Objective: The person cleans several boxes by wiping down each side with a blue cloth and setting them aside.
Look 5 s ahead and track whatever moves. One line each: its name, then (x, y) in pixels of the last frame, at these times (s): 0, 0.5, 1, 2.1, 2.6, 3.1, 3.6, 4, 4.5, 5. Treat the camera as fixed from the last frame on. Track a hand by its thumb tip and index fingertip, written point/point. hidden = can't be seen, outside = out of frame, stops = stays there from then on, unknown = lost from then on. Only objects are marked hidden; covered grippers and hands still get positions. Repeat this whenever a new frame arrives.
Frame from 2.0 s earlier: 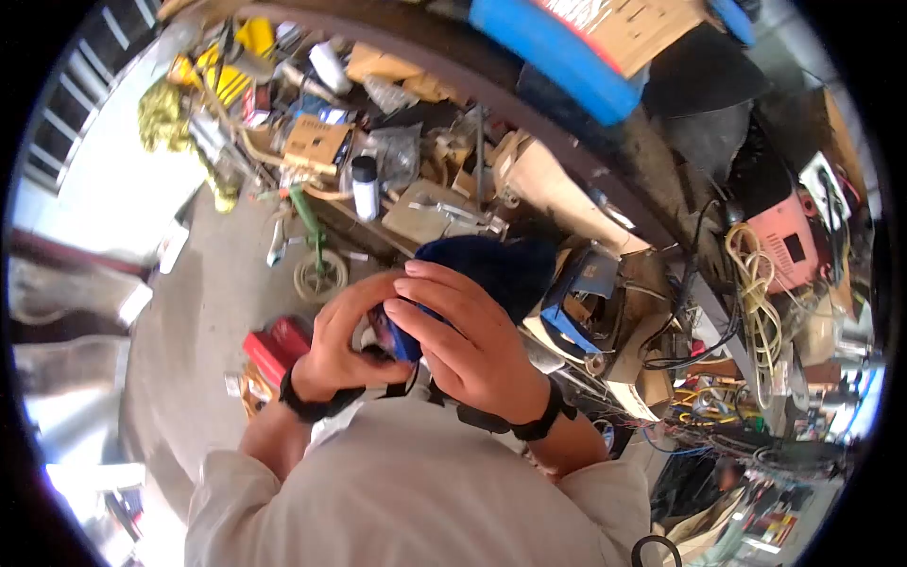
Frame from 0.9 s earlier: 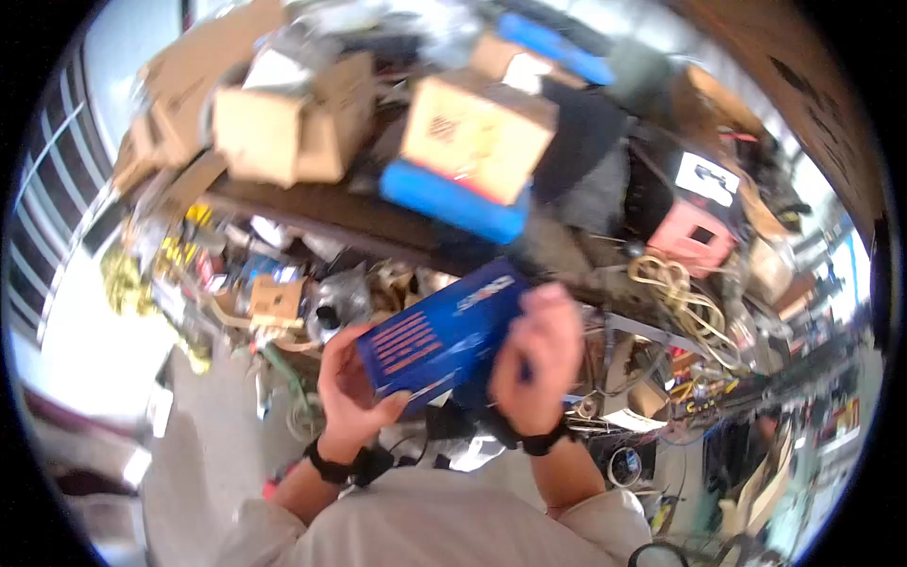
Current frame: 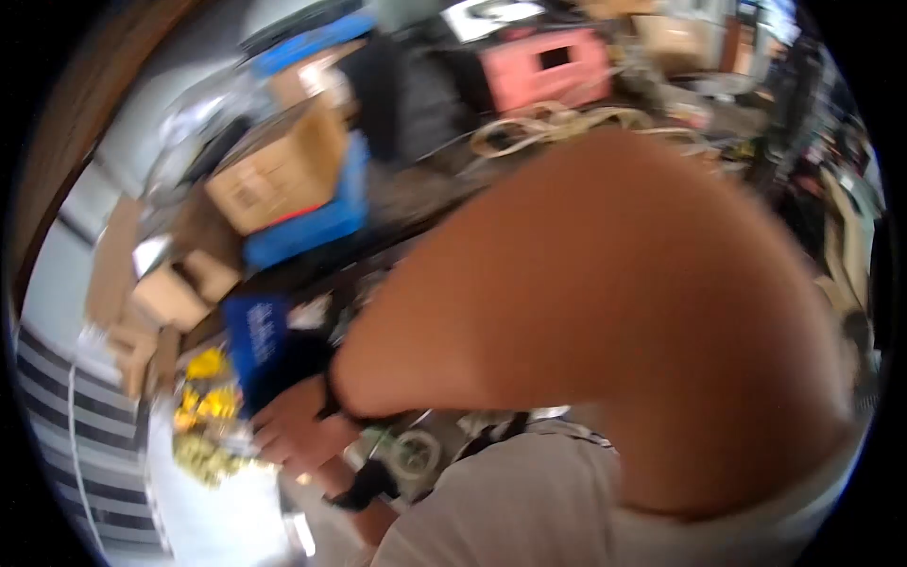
blue king pin kit box: (261, 347) (310, 342) (320, 309) (369, 353) (345, 347) (351, 356) (361, 380) (195, 352) (124, 245) (155, 227)
dark blue cloth: (300, 366) (297, 385) (376, 381) (363, 347) (345, 375) (340, 401) (381, 373) (397, 363) (334, 212) (359, 186)
brown cardboard box with red label: (276, 167) (276, 167) (276, 167) (276, 167) (276, 167) (276, 167) (276, 167) (276, 167) (276, 167) (288, 151)
left hand: (277, 393)/(256, 380) (287, 426)/(266, 385) (300, 373)/(314, 329) (352, 396)/(356, 348) (368, 409)/(348, 343) (350, 404)/(366, 370) (362, 433)/(354, 377) (209, 372)/(174, 345) (157, 171)/(180, 166) (197, 170)/(191, 173)
right hand: (293, 435)/(278, 432) (344, 445)/(295, 437) (376, 401)/(353, 405) (340, 369)/(309, 357) (371, 405)/(337, 374) (379, 415)/(317, 404) (389, 375)/(362, 347) (414, 350)/(386, 337) (254, 178)/(269, 85) (295, 143)/(298, 112)

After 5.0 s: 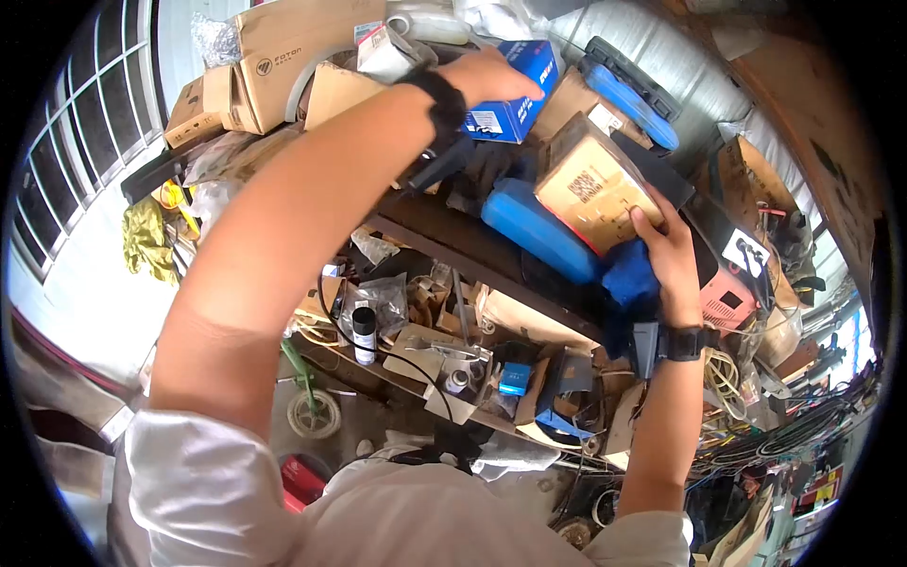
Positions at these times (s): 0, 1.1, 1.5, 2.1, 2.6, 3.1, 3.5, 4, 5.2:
blue king pin kit box: (510, 92) (525, 141) (508, 145) stops
dark blue cloth: (629, 281) (675, 396) (667, 421) (607, 463) (634, 360) (598, 338) (585, 349) (609, 384) (550, 355)
brown cardboard box with red label: (595, 184) (710, 220) (702, 263) (540, 341) (502, 315) (514, 301) (498, 300) (457, 346) (445, 350)
left hand: (536, 96)/(501, 74) (516, 158)/(517, 128) (580, 127)/(567, 100) (469, 397)/(495, 333) (469, 343)/(469, 308) (486, 342)/(477, 294) (470, 344)/(464, 308) (404, 404)/(421, 354) (364, 377)/(430, 343)
right hand: (636, 210)/(643, 186) (709, 339)/(724, 322) (701, 371)/(696, 346) (616, 388)/(592, 371) (662, 381)/(668, 330) (480, 380)/(479, 316) (476, 395)/(480, 335) (606, 425)/(626, 331) (551, 415)/(535, 373)

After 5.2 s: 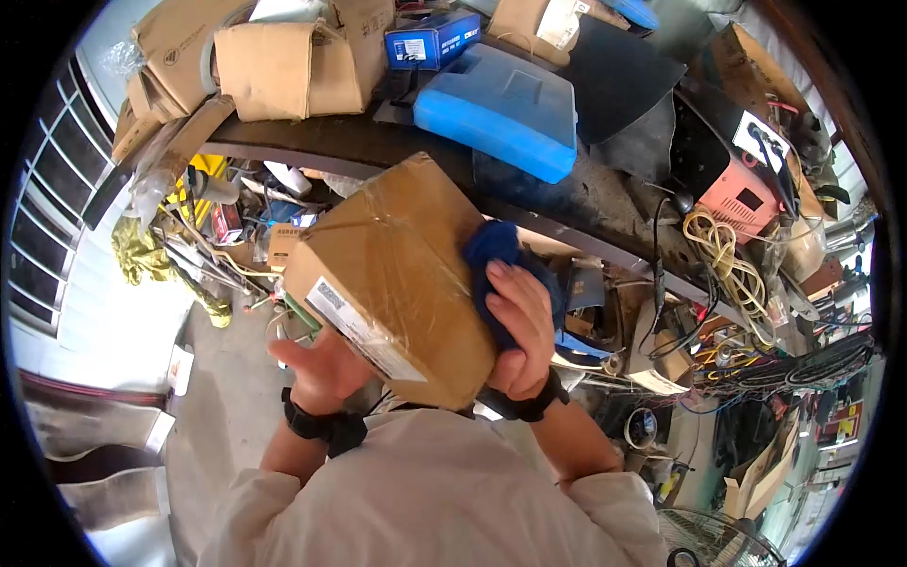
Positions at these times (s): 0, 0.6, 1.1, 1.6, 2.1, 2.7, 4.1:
dark blue cloth: (507, 276) (468, 289) (468, 284) (464, 276) (478, 298) (607, 282) (506, 336)
brown cardboard box with red label: (397, 283) (388, 293) (387, 288) (394, 266) (397, 280) (482, 282) (379, 278)
left hand: (289, 333)/(367, 279) (372, 348)/(370, 283) (392, 351)/(374, 274) (410, 350)/(389, 275) (411, 343)/(392, 268) (417, 346)/(383, 252) (364, 377)/(364, 321)
right hand: (513, 357)/(494, 301) (425, 362)/(418, 287) (423, 346)/(426, 264) (426, 357)/(413, 282) (459, 291)/(469, 215) (584, 323)/(610, 269) (527, 352)/(508, 242)

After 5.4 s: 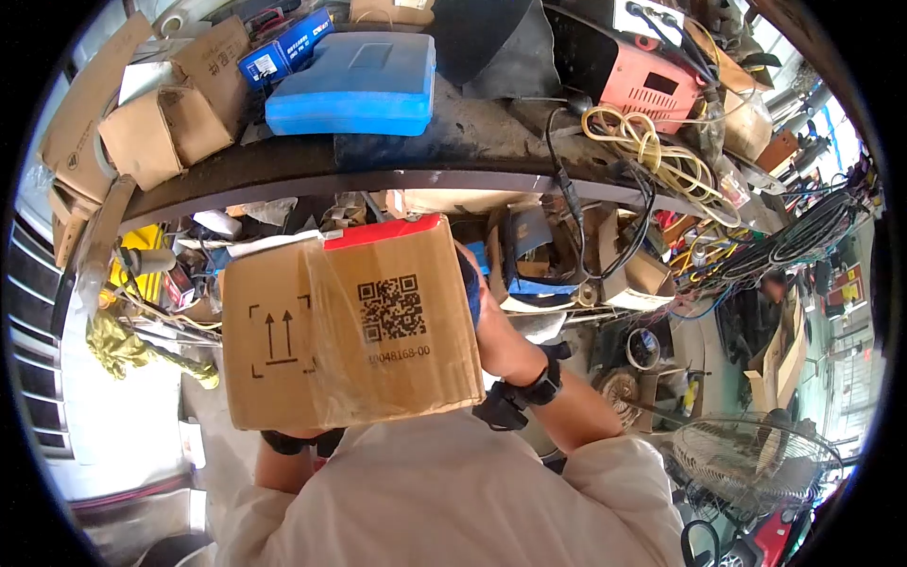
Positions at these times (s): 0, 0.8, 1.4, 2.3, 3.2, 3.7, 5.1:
dark blue cloth: (469, 288) (421, 298) (421, 295) (437, 292) (417, 271) (445, 293) (372, 105)
brown cardboard box with red label: (351, 323) (307, 303) (365, 309) (374, 304) (331, 252) (343, 241) (298, 16)
left hand: (311, 406)/(297, 335) (336, 428)/(310, 338) (384, 384)/(297, 294) (331, 376)/(308, 283) (238, 351)/(232, 250) (215, 275)/(260, 227) (118, 150)/(108, 111)
right hand: (438, 296)/(427, 241) (424, 308)/(414, 259) (437, 313)/(382, 245) (417, 280)/(416, 248) (420, 232)/(407, 216) (451, 187)/(429, 167) outside

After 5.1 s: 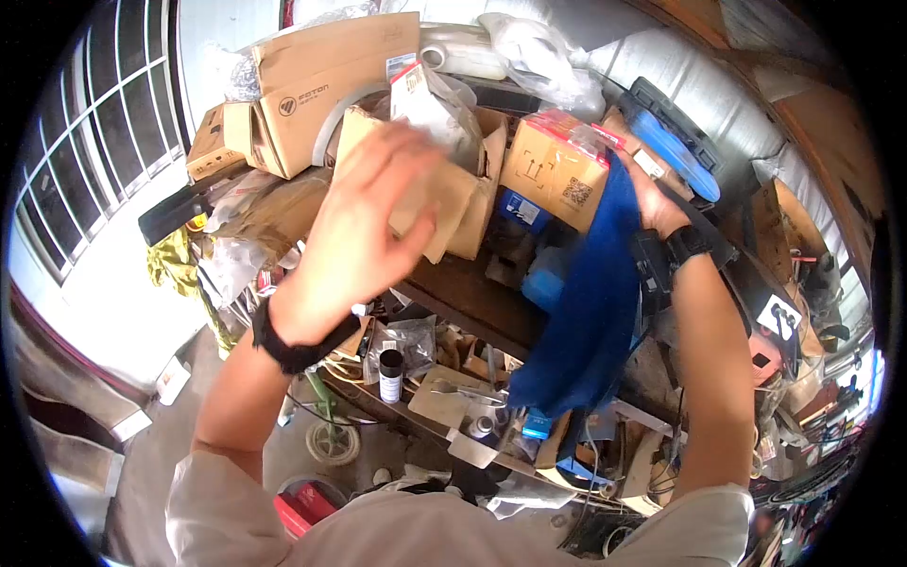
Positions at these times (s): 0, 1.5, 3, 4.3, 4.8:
dark blue cloth: (588, 305) (551, 205) (511, 447) (445, 453) (504, 454)
white and red FAG box: (429, 108) (523, 40) (473, 430) (479, 417) (438, 393)
left hand: (420, 208)/(444, 160) (397, 258)/(398, 185) (467, 481)/(441, 398) (445, 458)/(420, 386) (410, 439)/(402, 387)
right hand: (606, 148)/(589, 162) (599, 19)/(599, 48) (490, 441)/(489, 402) (444, 493)/(433, 477) (520, 455)/(509, 440)

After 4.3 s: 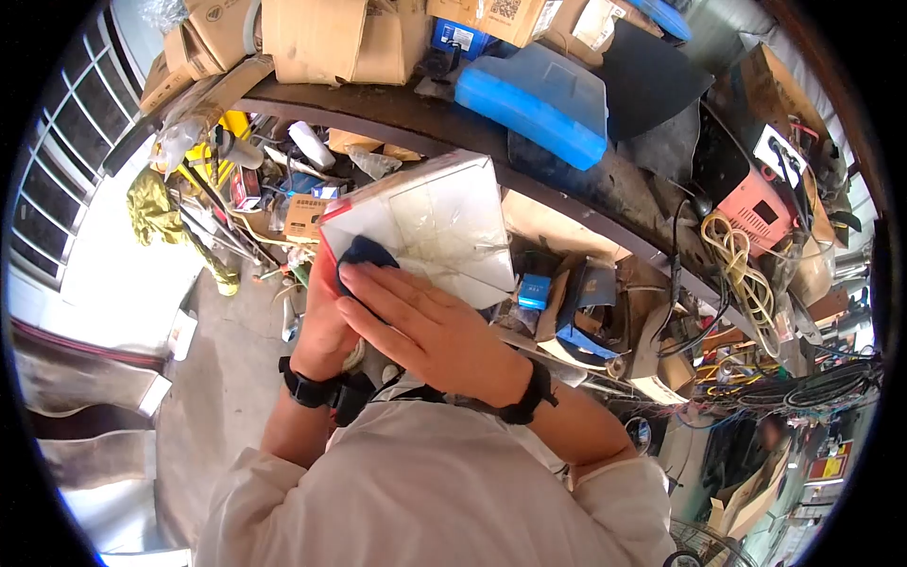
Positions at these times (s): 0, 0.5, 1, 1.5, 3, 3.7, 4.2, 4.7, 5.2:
dark blue cloth: (366, 266) (450, 276) (484, 237) (448, 230) (499, 259) (449, 280) (426, 289) (507, 322) (527, 322)
white and red FAG box: (421, 238) (369, 213) (423, 249) (406, 263) (438, 267) (470, 294) (343, 252) (447, 280) (477, 306)
left hand: (372, 279)/(350, 209) (330, 259)/(328, 210) (358, 230)/(404, 220) (358, 230)/(394, 222) (387, 244)/(409, 240) (416, 254)/(451, 251) (348, 262)/(395, 255) (407, 256)/(445, 256) (451, 280)/(435, 249)
right hand: (378, 327)/(348, 293) (473, 280)/(450, 253) (503, 289)/(484, 266) (463, 290)/(423, 278) (492, 270)/(498, 249) (470, 293)/(466, 268) (450, 315)/(459, 307) (483, 310)/(471, 286) (490, 303)/(512, 263)

